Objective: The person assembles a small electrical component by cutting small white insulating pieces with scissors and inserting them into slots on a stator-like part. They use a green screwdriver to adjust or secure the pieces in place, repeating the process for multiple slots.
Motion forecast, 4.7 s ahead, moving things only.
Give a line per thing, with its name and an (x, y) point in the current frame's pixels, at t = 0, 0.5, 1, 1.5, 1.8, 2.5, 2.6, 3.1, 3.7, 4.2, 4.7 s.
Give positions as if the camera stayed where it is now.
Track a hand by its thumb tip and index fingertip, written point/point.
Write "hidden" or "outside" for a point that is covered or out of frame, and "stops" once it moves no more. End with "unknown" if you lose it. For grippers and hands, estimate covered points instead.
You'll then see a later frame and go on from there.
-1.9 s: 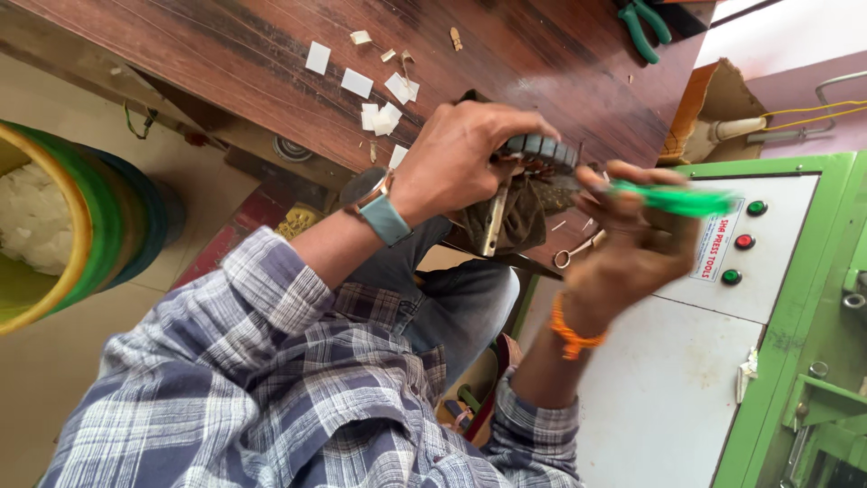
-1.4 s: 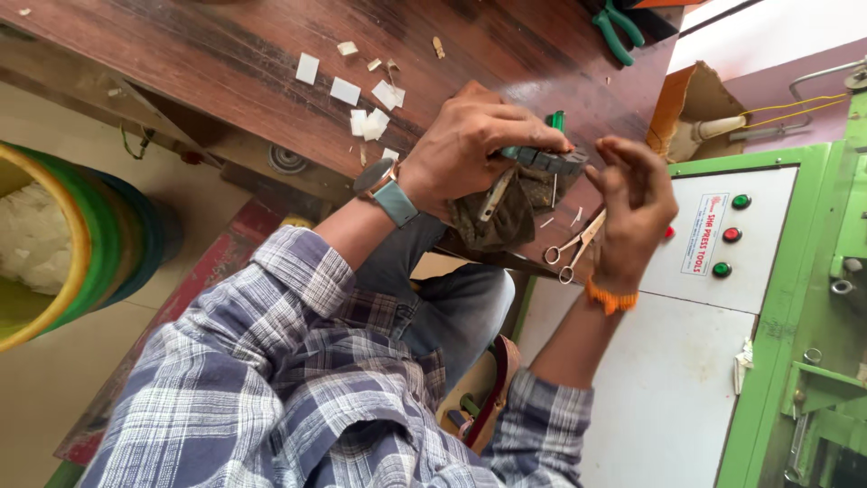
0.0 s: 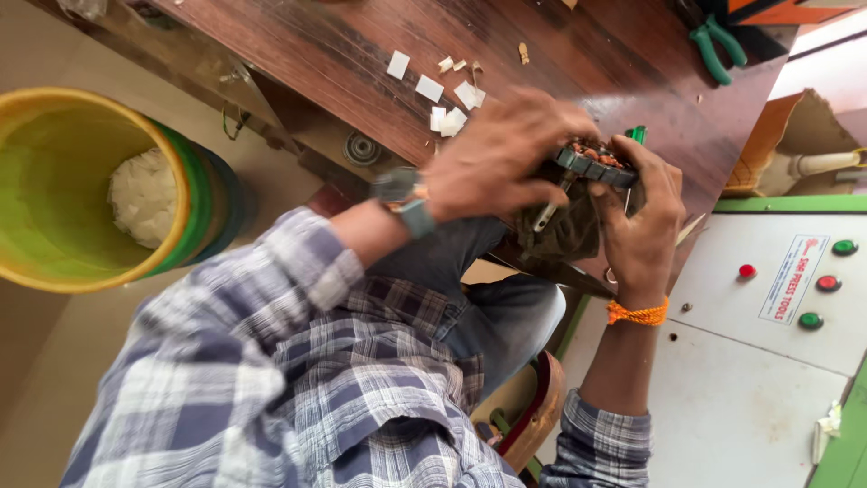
metal scissors: (681, 237) (681, 237) (681, 237) (681, 237) (681, 237) (681, 237) (678, 265) (658, 332) (621, 326) (624, 321) (629, 320)
small white insulating piece: (397, 64) (397, 64) (453, 106) (523, 297) (510, 311) (512, 343) (520, 353) (634, 312) (613, 308) stops
left hand: (565, 198)/(593, 123) (401, 46)/(393, 22) (449, 107)/(443, 95) (520, 298)/(513, 285) (510, 326)/(509, 307) (509, 342)/(502, 347) (530, 350)/(527, 354) (632, 312)/(638, 301) (621, 301)/(616, 293) stops
right hand: (583, 177)/(623, 135) (697, 235)/(694, 226) (647, 290)/(636, 284) (529, 306)/(523, 293) (501, 314)/(510, 312) (618, 317)/(635, 290) (616, 312)/(624, 287) (627, 347)/(663, 328) (535, 414)/(506, 347) (545, 418)/(510, 340) (545, 411)/(515, 341)

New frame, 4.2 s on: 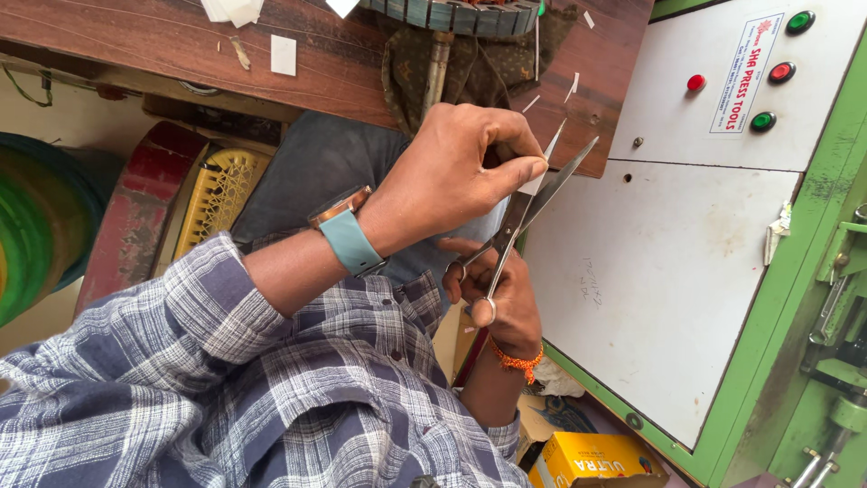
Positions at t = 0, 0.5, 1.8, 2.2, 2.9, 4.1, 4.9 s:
metal scissors: (512, 226) (514, 225) (627, 222) (608, 239) (592, 319) (296, 341) (285, 326)
small white insulating piece: (532, 180) (533, 179) (531, 217) hidden hidden (270, 278) (279, 261)
left hand: (536, 164)/(532, 163) (539, 163)/(534, 162) (527, 209)/(561, 174) (517, 248)/(538, 225) (514, 287)/(524, 272) (266, 260)/(263, 242) (271, 240)/(273, 232)
right hand: (489, 321)/(445, 243) (486, 316)/(450, 242) (571, 252)/(564, 198) (526, 248)/(544, 218) (509, 269)/(539, 262) (339, 381)/(306, 291) (331, 357)/(311, 284)

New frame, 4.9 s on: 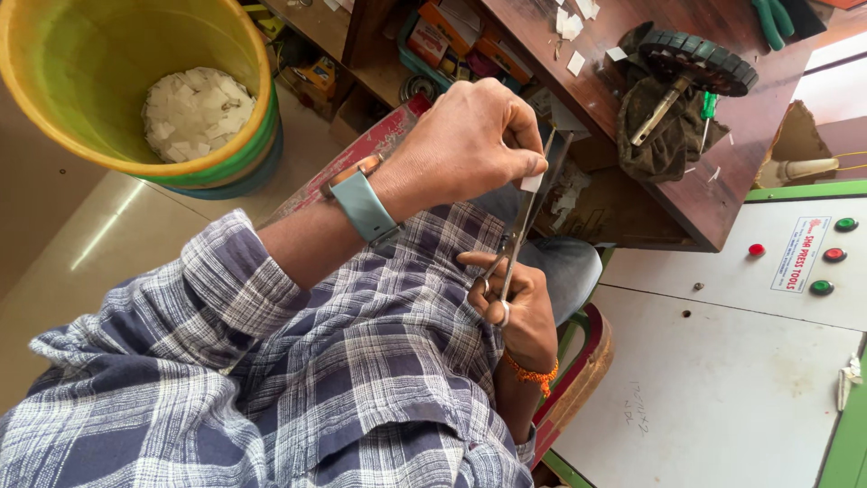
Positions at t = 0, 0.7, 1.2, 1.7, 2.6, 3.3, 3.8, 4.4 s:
metal scissors: (518, 236) (566, 230) (522, 230) (525, 230) (751, 246) (749, 130) stops
small white insulating piece: (531, 182) (546, 130) (562, 151) (553, 166) (568, 190) (624, 185) (649, 188) (650, 177)
left hand: (535, 162)/(533, 160) (537, 117)/(533, 118) (556, 138)/(552, 132) (553, 152)/(547, 157) (565, 190)/(555, 190) (628, 168)/(628, 160) (655, 176)/(645, 176) (646, 169)/(647, 154)
right hand: (496, 314)/(465, 259) (534, 303)/(497, 259) (482, 306)/(468, 239) (489, 307)/(469, 256) (694, 258)/(730, 252) (616, 197)/(632, 190) (640, 195)/(657, 196) (647, 183)/(648, 189)

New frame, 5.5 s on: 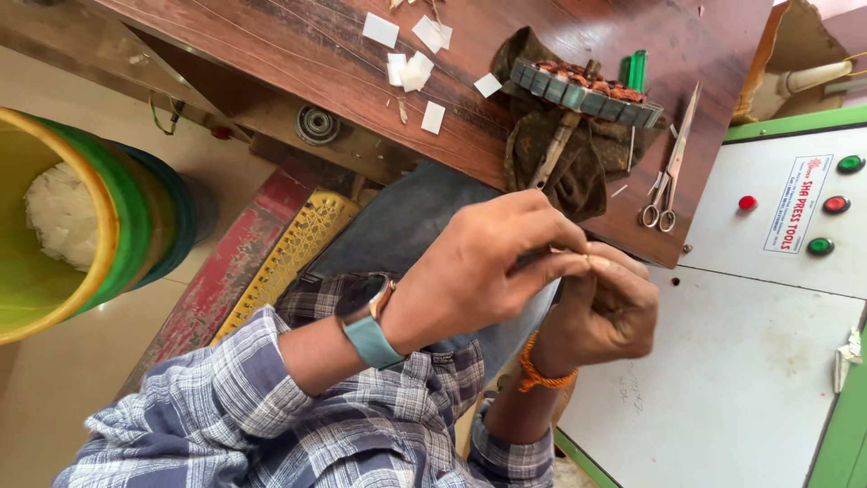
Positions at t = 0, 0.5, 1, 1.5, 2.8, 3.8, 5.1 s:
stator with copper windings and shaft: (585, 92) (585, 92) (585, 92) (585, 92) (589, 105) (610, 110) (591, 137)
small white insulating piece: hidden (572, 269) (561, 268) (550, 267) (674, 283) (616, 150) (627, 177)
left hand: (576, 266)/(575, 248) (554, 269)/(551, 258) (515, 250)/(530, 233) (540, 289)/(548, 263) (564, 111)/(643, 72) (587, 112)/(623, 75) (586, 156)/(589, 125)
right hand: (589, 252)/(603, 262) (570, 259)/(585, 257) (545, 238)/(551, 234) (562, 263)/(569, 266) (674, 294)/(669, 286) (617, 140)/(635, 149) (633, 170)/(654, 172)

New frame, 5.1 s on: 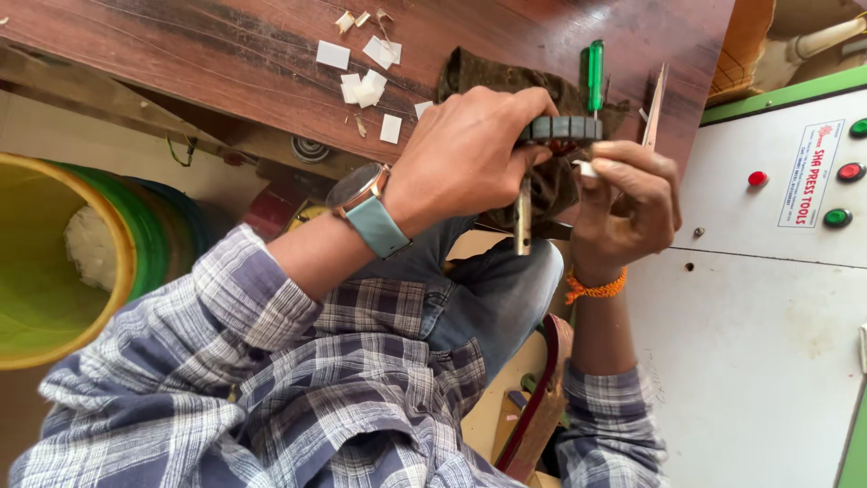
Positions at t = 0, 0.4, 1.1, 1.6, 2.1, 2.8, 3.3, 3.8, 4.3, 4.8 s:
stator with copper windings and shaft: (542, 133) (555, 114) (560, 105) (562, 107) (541, 144) (524, 193) (520, 200) (532, 192) (570, 140) (554, 142)
green screwdriver: (595, 84) (595, 84) (595, 84) (595, 84) (595, 84) (595, 84) (595, 84) (595, 84) (607, 72) (679, 234)
small white insulating piece: (585, 168) (586, 127) (585, 121) (573, 121) hidden hidden hidden hidden hidden hidden
left hand: (543, 151)/(544, 121) (553, 142)/(548, 110) (560, 137)/(540, 110) (560, 136)/(546, 105) (537, 162)/(549, 125) (528, 208)/(526, 164) (526, 223)/(525, 177) (524, 217)/(525, 177) (574, 167)/(577, 119) (553, 163)/(574, 122)
right hand: (590, 160)/(610, 161) (593, 125)/(609, 128) (595, 118)/(610, 112) (595, 132)/(594, 127) (544, 167)/(615, 132) (543, 206)/(572, 169) (554, 202)/(578, 176) (557, 204)/(575, 186) (597, 77)/(617, 27) (696, 235)/(789, 218)

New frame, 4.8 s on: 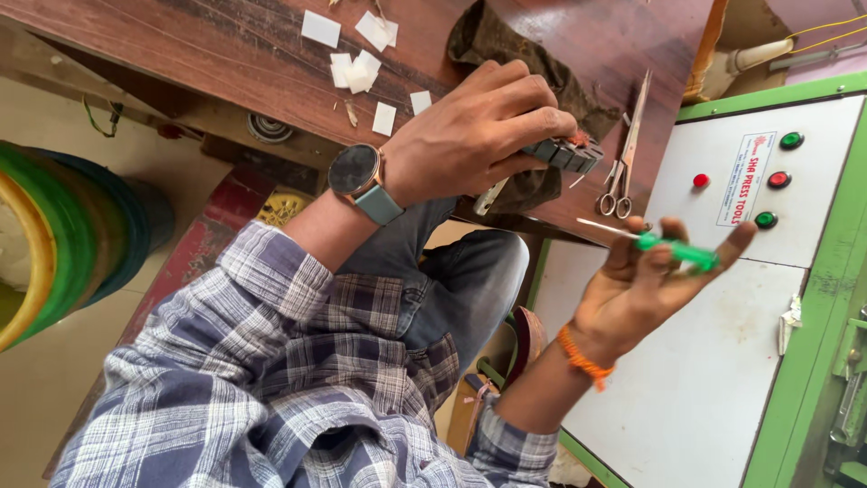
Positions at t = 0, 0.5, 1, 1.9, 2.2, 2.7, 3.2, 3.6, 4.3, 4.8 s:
stator with copper windings and shaft: (553, 150) (551, 154) (563, 160) (561, 151) (562, 148) (563, 138) (565, 146) (553, 140) (540, 135) (540, 135)
green screwdriver: (658, 245) (631, 241) (625, 230) (729, 300) (708, 220) (689, 206) (666, 196) (728, 253) (648, 233) (624, 256)
left hand: (542, 168)/(571, 131) (546, 168)/(576, 140) (557, 179)/(575, 143) (555, 170)/(593, 112) (542, 168)/(595, 103) (551, 166)/(594, 124) (545, 168)/(587, 134) (523, 172)/(564, 127) (507, 150)/(556, 124) (521, 167)/(536, 138)
right hand: (673, 247)/(749, 232) (612, 227)/(679, 227) (603, 214)/(652, 222) (725, 280)/(745, 284) (689, 217)/(720, 216) (664, 194)/(700, 204) (639, 175)/(686, 175) (712, 249)/(739, 239) (630, 229)/(663, 216) (602, 254)/(643, 242)

